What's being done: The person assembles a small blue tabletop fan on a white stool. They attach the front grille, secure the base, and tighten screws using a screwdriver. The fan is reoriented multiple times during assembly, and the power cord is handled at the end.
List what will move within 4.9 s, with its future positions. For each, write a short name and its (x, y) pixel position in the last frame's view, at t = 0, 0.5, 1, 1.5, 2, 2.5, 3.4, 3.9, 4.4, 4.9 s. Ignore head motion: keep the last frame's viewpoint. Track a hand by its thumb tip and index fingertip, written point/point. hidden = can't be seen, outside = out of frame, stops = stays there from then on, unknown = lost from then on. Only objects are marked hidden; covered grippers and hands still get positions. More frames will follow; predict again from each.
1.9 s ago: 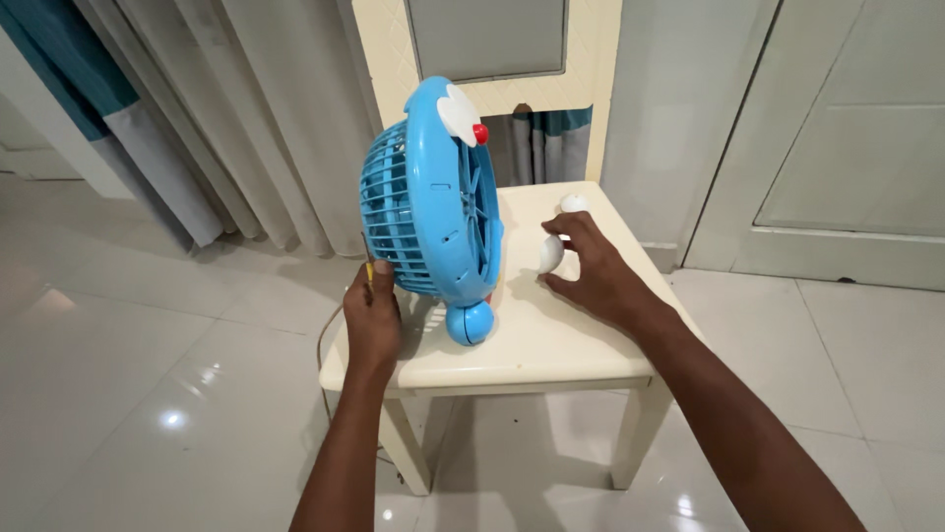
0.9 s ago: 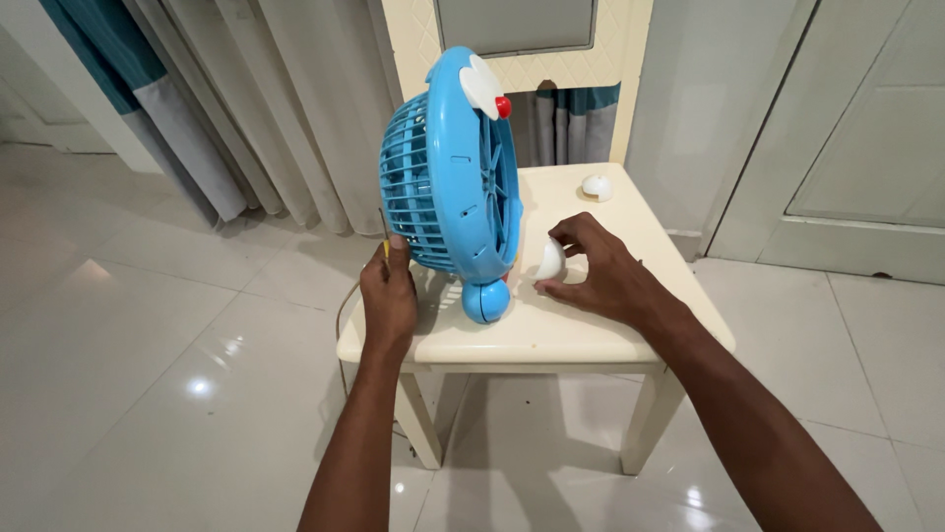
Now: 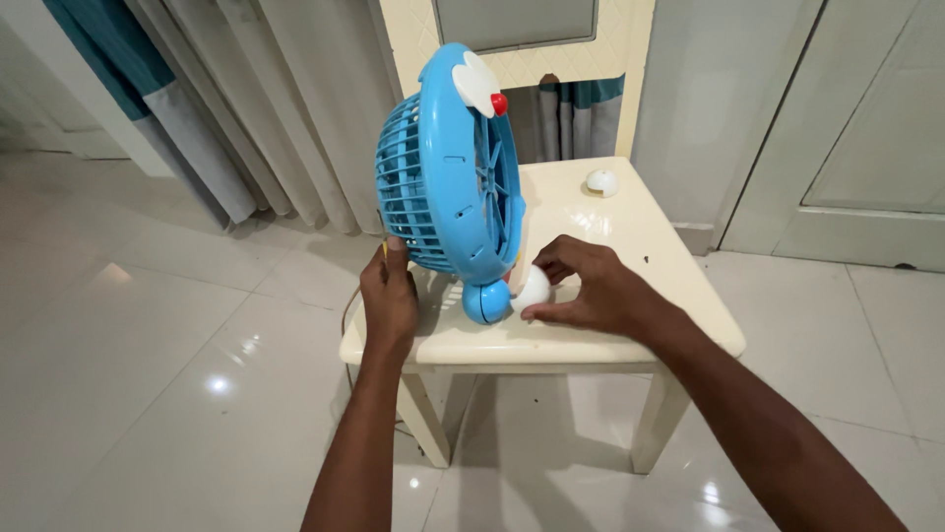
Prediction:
blue cartoon tabletop fan: (452, 180) (452, 179) (451, 178) (449, 180) (450, 180) (454, 178) (499, 176) (495, 187) (496, 177) (496, 169)
yellow-handled screwdriver: (385, 250) (387, 245) (391, 245) (390, 249) (391, 246) (394, 248) (466, 287) (407, 276) (421, 277) (415, 269)
white dome-shaped plastic cap: (533, 290) (513, 300) (520, 293) (505, 297) (496, 294) (496, 294) (585, 277) hidden hidden hidden
left hand: (393, 233)/(418, 261) (396, 234)/(420, 260) (400, 232)/(425, 244) (398, 232)/(426, 251) (400, 230)/(427, 254) (405, 234)/(410, 215) (490, 290)/(460, 246) (434, 266)/(396, 237) (444, 271)/(407, 239) (416, 278)/(415, 257)
right hand: (527, 319)/(535, 268) (506, 327)/(510, 277) (516, 319)/(517, 274) (497, 302)/(515, 283) (486, 312)/(508, 284) (465, 313)/(511, 275) (551, 306)/(574, 260) (575, 296)/(570, 246) (577, 271)/(580, 237) (629, 227)/(619, 211)

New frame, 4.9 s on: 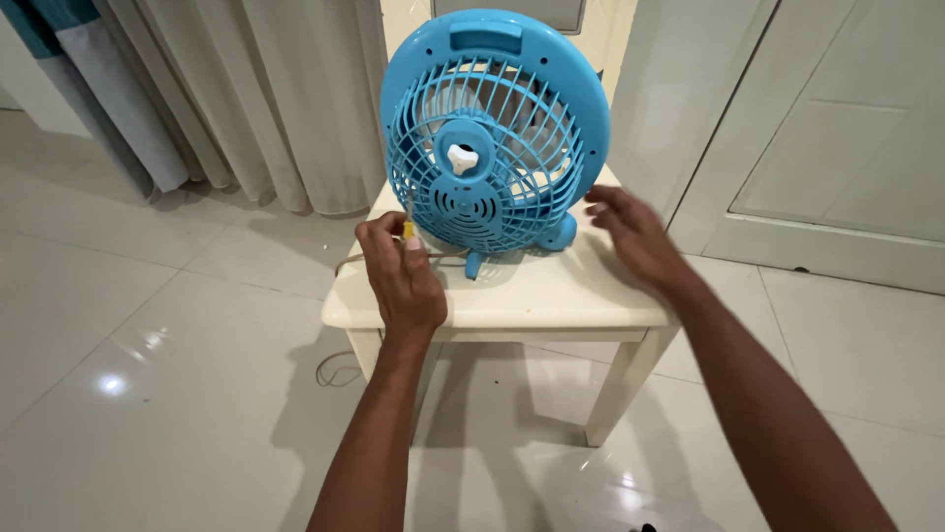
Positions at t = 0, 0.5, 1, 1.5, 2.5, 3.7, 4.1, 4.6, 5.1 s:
yellow-handled screwdriver: (408, 229) (394, 223) (398, 223) (553, 261) (579, 247) hidden hidden hidden hidden
left hand: (411, 236)/(406, 219) (407, 233)/(400, 220) (413, 240)/(396, 218) (522, 300)/(547, 260) (557, 281)/(571, 246) (547, 285)/(570, 238) (562, 283)/(580, 244) (521, 283)/(529, 250) (528, 280)/(531, 260)
right hand: (599, 205)/(588, 191) (620, 235)/(630, 227) (625, 223)/(629, 222) (609, 222)/(606, 219) (598, 235)/(591, 236) (590, 241)/(587, 238) (588, 246)/(589, 232) (550, 256)/(556, 202) (549, 261)/(553, 215)

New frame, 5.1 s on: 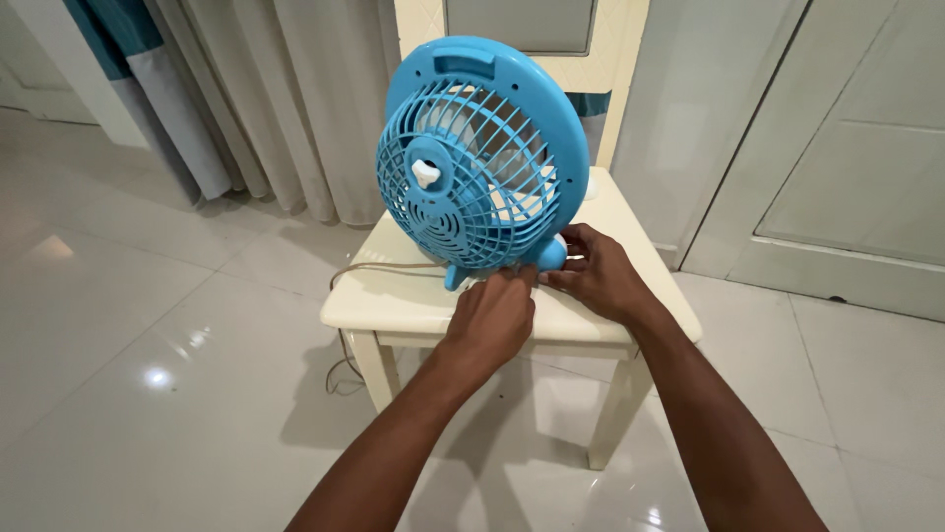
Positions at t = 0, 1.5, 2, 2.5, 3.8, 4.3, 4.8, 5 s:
left hand: (519, 297)/(524, 277) (510, 297)/(506, 274) (509, 298)/(504, 290) (514, 303)/(505, 283) (515, 299)/(501, 294) stops

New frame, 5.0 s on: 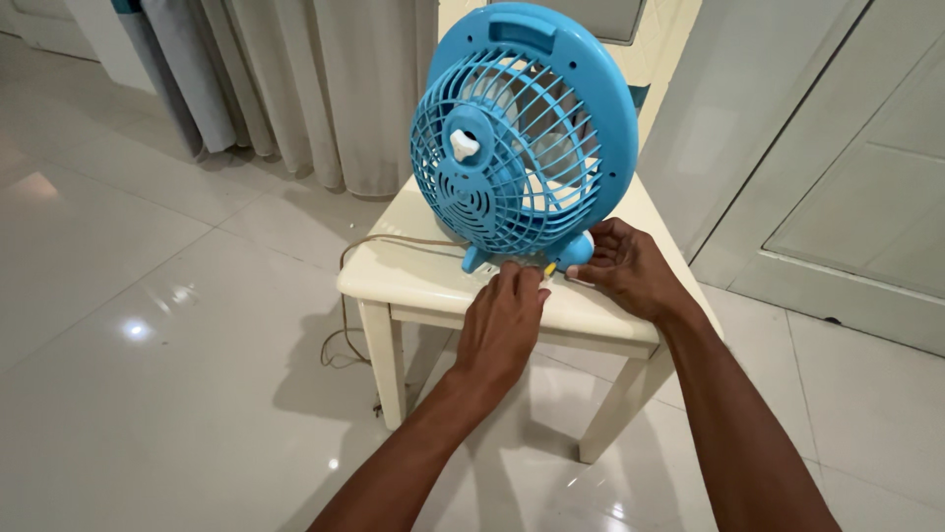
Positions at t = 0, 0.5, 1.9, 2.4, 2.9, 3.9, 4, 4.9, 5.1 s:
blue cartoon tabletop fan: (524, 134) (525, 135) (526, 134) (526, 137) (525, 136) (523, 140) (526, 147) stops
yellow-handled screwdriver: (549, 269) (550, 268) (547, 272) (550, 269) (547, 275) (553, 267) (554, 271) (487, 206) (478, 189)
white dome-shaped plastic cap: (589, 239) (589, 240) (588, 239) (590, 241) (588, 242) (588, 243) (592, 245) (587, 260) (565, 263)
left hand: (548, 294)/(536, 279) (549, 286)/(536, 277) (550, 286)/(533, 280) (547, 294)/(541, 282) (551, 292)/(537, 276) (535, 295)/(541, 287) (535, 286)/(537, 278) (535, 210)/(468, 182) (527, 193)/(468, 167)
right hand: (572, 271)/(575, 235) (571, 271)/(576, 236) (571, 270)/(577, 234) (573, 271)/(576, 238) (572, 273)/(578, 238) (573, 275)/(581, 239) (571, 275)/(580, 238) (560, 282)/(584, 252) (549, 286)/(569, 258)

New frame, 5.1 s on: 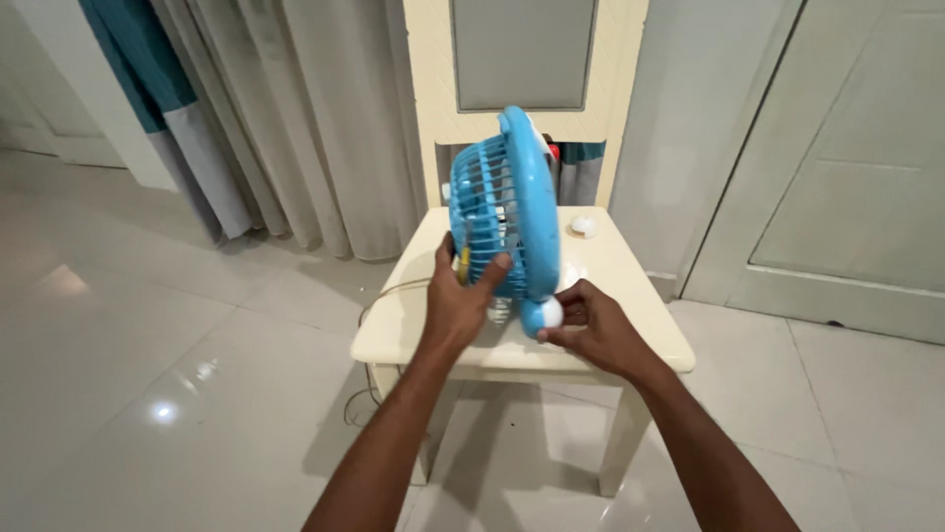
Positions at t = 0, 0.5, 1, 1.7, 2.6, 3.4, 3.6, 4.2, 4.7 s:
blue cartoon tabletop fan: (506, 216) (495, 216) (479, 215) (471, 211) stops
yellow-handled screwdriver: (465, 257) (441, 273) (419, 287) (410, 281) stops
white dome-shaped plastic cap: (552, 312) (473, 321) (441, 309) (432, 298) stops
white dome-shaped plastic cap: (583, 226) (583, 226) (583, 226) (588, 232) (587, 270) (587, 285) (587, 287) (560, 295) (564, 294)
left hand: (506, 257)/(455, 238) (426, 249)/(418, 239) (442, 281)/(415, 258) (425, 274)/(399, 246) stops
right hand: (541, 334)/(556, 306) (499, 333)/(490, 307) (567, 306)/(553, 298) (592, 249)/(602, 214) (583, 292)/(590, 252) (582, 307)/(594, 268) (580, 309)/(595, 270) (562, 313)/(574, 272) (582, 318)/(585, 274)

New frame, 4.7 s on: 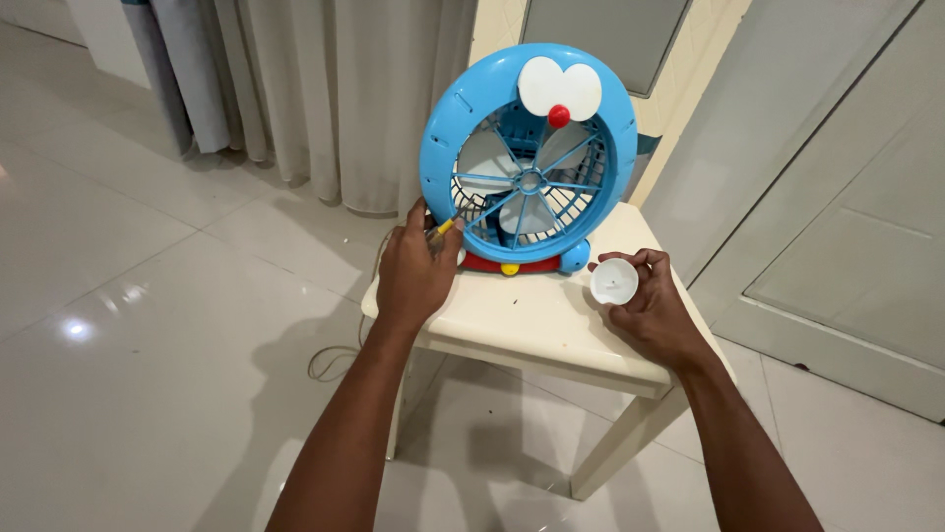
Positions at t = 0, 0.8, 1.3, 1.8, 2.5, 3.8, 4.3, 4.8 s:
blue cartoon tabletop fan: (529, 163) (533, 161) (532, 157) (531, 155) (535, 155) (535, 158) (539, 168) (545, 179)
yellow-handled screwdriver: (444, 226) (448, 227) (451, 223) (453, 223) (457, 224) (452, 227) (467, 255) (465, 280)
white dome-shaped plastic cap: (461, 256) hidden hidden hidden hidden hidden (451, 254) (484, 285)
white dome-shaped plastic cap: (614, 281) (601, 273) (593, 266) (586, 261) (582, 259) (580, 255) (590, 257) (599, 260)
left hand: (460, 223)/(437, 197) (463, 226)/(435, 196) (466, 224)/(441, 198) (464, 225)/(438, 195) (470, 225)/(439, 199) (469, 225)/(446, 216) (479, 262)/(453, 243) (471, 295)/(466, 248)
right hand: (612, 311)/(627, 265) (592, 297)/(606, 253) (580, 289)/(599, 245) (575, 287)/(599, 243) (566, 276)/(597, 240) (578, 266)/(595, 241) (580, 267)/(600, 243) (590, 272)/(605, 245)

